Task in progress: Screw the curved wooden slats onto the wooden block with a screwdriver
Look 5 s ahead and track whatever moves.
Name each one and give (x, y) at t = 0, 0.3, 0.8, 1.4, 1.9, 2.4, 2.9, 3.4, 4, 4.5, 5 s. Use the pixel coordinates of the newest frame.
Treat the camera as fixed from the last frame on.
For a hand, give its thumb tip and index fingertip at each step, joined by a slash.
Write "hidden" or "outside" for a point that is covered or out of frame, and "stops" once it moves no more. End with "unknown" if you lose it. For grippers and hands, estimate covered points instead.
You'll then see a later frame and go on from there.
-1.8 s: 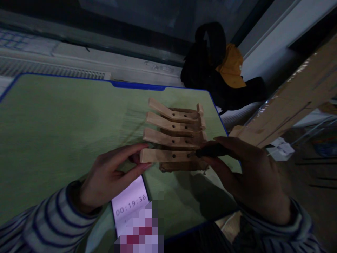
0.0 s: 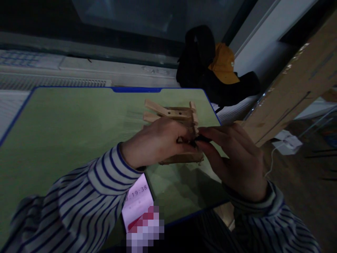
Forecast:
black-handled screwdriver: (199, 140) (197, 141) (195, 142) (193, 141) (191, 142) (193, 140) (193, 143) (195, 144) (199, 146) (199, 139) (195, 138)
right hand: (200, 147)/(199, 133) (201, 147)/(195, 132) (197, 150)/(193, 137) (197, 149)/(191, 136) (195, 146)/(191, 137) (195, 146)/(193, 138) (197, 149)/(194, 141) (199, 148)/(193, 134) (200, 153)/(194, 136) (197, 145)/(195, 132) (195, 144)/(194, 132)

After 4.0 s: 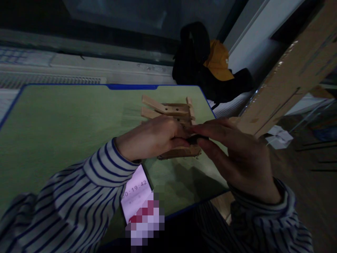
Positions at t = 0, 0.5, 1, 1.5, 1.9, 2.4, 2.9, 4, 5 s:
black-handled screwdriver: (196, 138) (196, 132) (192, 132) (194, 133) (194, 136) (196, 134) (191, 133) (194, 136) (195, 134)
left hand: (190, 143)/(194, 146) (190, 142)/(189, 144) (190, 142)/(188, 143) (186, 140)/(186, 145) (188, 142)/(192, 144) (190, 143)/(190, 145) (189, 143)/(185, 144) (133, 180)/(117, 180) (184, 137)/(183, 139)
right hand: (197, 145)/(191, 129) (195, 138)/(192, 125) (192, 137)/(191, 126) (193, 138)/(191, 126) (197, 141)/(191, 126) (192, 143)/(191, 125) (191, 137)/(191, 128) (196, 136)/(195, 126) (195, 138)/(194, 127)

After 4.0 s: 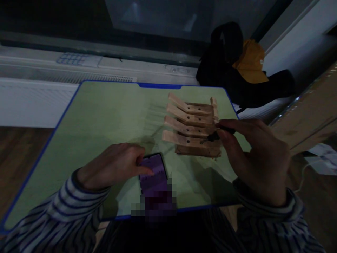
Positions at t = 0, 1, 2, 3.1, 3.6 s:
black-handled screwdriver: (217, 135) (219, 133) (242, 136) (233, 165) hidden
left hand: (152, 168)/(139, 165) (205, 136)/(204, 138) (187, 120)/(186, 122) (169, 145)/(162, 131) (166, 143)/(165, 122)
right hand: (220, 135)/(220, 125) (217, 138)/(219, 125) (246, 140)/(254, 127) (234, 176)/(238, 164) (215, 149)/(215, 134)

